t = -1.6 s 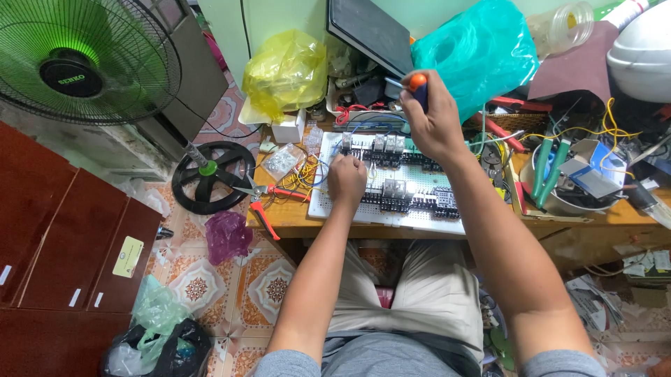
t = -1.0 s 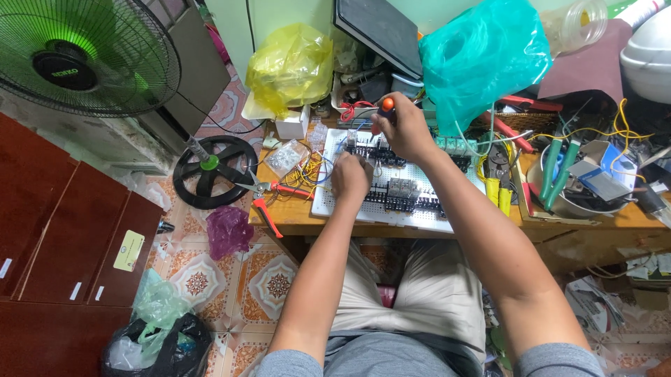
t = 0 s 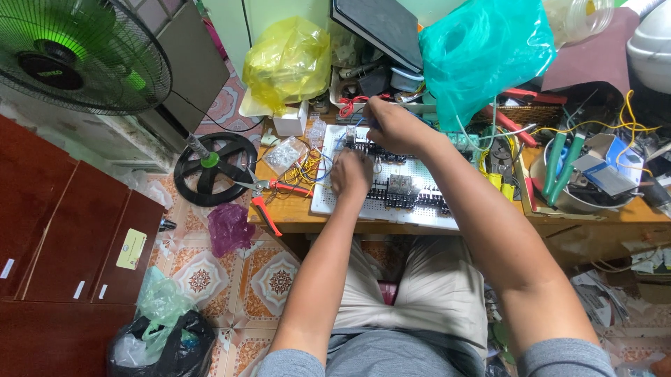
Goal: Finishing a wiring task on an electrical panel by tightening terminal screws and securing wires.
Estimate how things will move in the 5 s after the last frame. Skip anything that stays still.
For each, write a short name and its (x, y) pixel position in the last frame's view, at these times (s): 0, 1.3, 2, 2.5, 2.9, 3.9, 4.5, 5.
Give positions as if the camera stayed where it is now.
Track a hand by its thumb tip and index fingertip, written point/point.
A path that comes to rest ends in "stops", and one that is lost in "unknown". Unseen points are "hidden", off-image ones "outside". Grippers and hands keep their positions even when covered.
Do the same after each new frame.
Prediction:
screwdriver with orange and dark blue handle: (372, 124) (369, 130) stops

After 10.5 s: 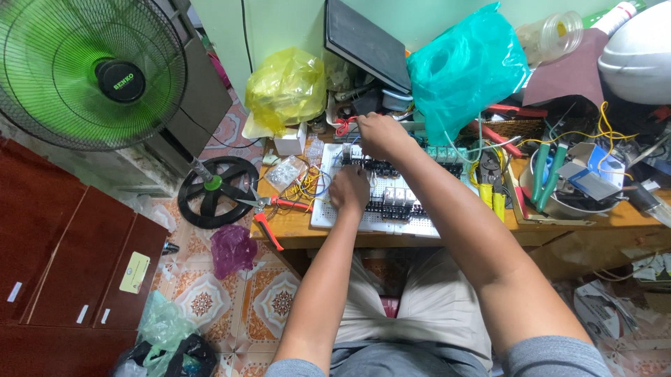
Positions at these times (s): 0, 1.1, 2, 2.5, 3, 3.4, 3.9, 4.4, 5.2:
left hand: (364, 174)/(364, 175) (363, 177)/(362, 178) (361, 186)/(362, 187) (367, 183)/(366, 187) (365, 186)/(367, 189) stops
right hand: (364, 147)/(364, 130) (360, 144)/(360, 133) (371, 157)/(380, 147) (370, 160)/(370, 147) (356, 143)/(365, 147) (366, 147)/(361, 142) (369, 150)/(364, 143) (368, 154)/(366, 139) (362, 151)/(366, 147)

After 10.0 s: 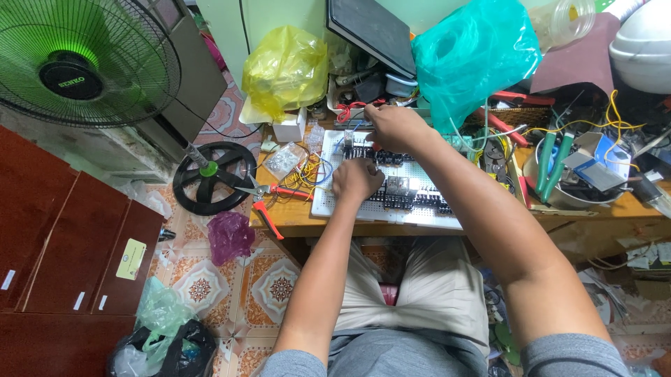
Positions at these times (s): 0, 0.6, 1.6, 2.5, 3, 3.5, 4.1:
right hand: (371, 141)/(371, 120) (372, 144)/(367, 120) (369, 146)/(375, 131) (375, 135)/(379, 123) (375, 143)/(382, 130) (369, 135)/(386, 139) (375, 141)/(372, 126)

